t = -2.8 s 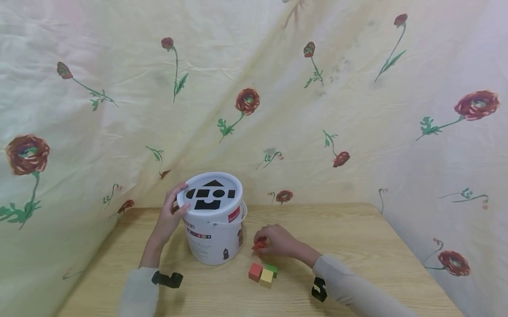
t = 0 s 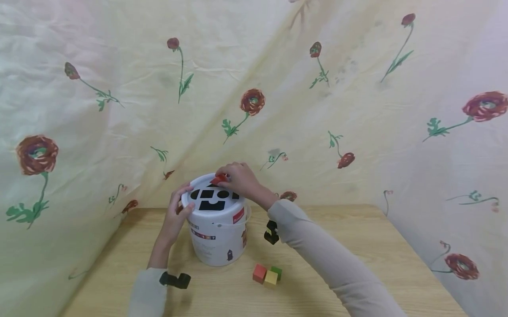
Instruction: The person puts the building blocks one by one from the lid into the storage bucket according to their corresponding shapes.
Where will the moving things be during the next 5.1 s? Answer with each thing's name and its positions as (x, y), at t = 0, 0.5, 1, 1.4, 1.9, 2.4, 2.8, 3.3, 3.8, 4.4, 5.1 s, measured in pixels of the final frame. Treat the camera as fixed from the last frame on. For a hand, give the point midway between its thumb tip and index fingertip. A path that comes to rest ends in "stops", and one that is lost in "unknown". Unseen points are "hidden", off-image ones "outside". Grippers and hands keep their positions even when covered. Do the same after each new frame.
right hand: (224, 180) (223, 183) (224, 182) (225, 182) (232, 185) (253, 188) (263, 208) (264, 242) (263, 258) (264, 271) (266, 273)

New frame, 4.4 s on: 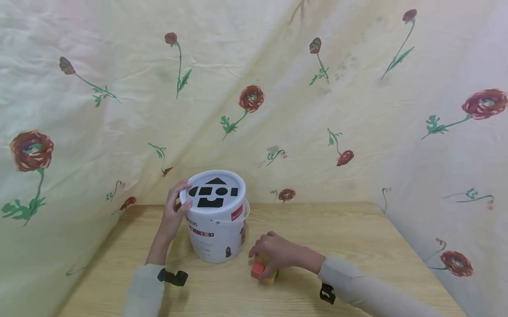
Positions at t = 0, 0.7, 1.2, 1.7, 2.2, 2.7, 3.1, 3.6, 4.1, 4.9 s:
red cube block: (257, 269) (257, 268) (257, 269) (256, 270) (256, 269) (256, 269) (252, 263) (251, 241) (248, 224) (232, 196)
right hand: (263, 269) (264, 271) (263, 271) (264, 273) (264, 273) (263, 272) (259, 265) (257, 244) (252, 226) (241, 198)

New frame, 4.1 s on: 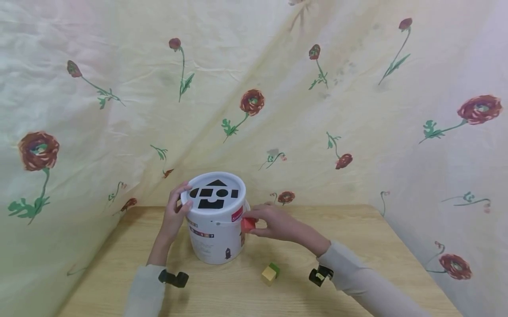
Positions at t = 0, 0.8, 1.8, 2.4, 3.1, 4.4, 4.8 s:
red cube block: (248, 225) (233, 197) (215, 178) (208, 182) (206, 187) hidden hidden
right hand: (252, 227) (241, 199) (222, 178) (213, 182) (212, 186) (223, 191) (235, 199)

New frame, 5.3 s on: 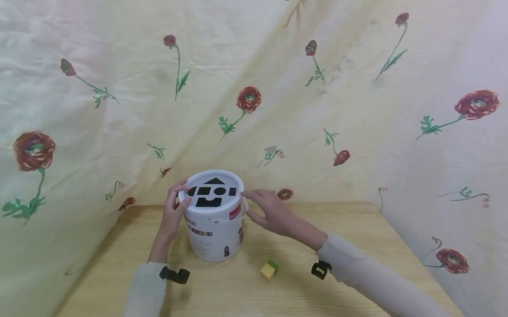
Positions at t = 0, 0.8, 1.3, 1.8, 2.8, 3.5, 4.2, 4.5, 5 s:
green block: (274, 265) (274, 265) (273, 266) (274, 265) (260, 228) (243, 185) (236, 185) stops
right hand: (251, 205) (274, 258) (281, 269) (282, 268) (268, 231) (251, 187) (243, 188) stops

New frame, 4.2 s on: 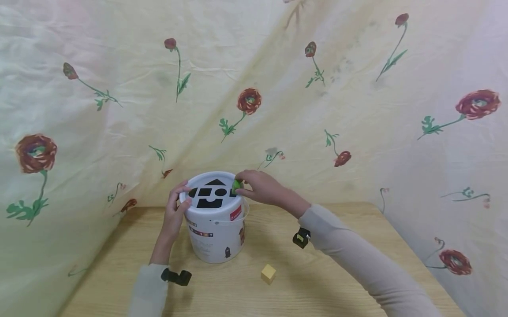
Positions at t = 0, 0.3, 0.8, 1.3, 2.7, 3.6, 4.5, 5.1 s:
right hand: (243, 189) (243, 189) (243, 189) (242, 188) (250, 190) (268, 254) (276, 270) (275, 271)

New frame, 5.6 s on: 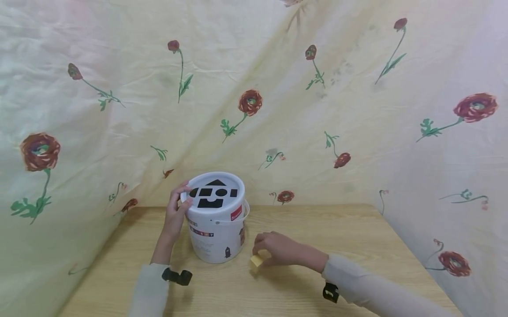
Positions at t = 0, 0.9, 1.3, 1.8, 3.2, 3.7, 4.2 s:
yellow cube block: (256, 262) (245, 231) (239, 215) (238, 212) (221, 182) (214, 182) (209, 183)
right hand: (267, 262) (256, 233) (250, 218) (248, 214) (232, 184) (223, 183) (220, 183)

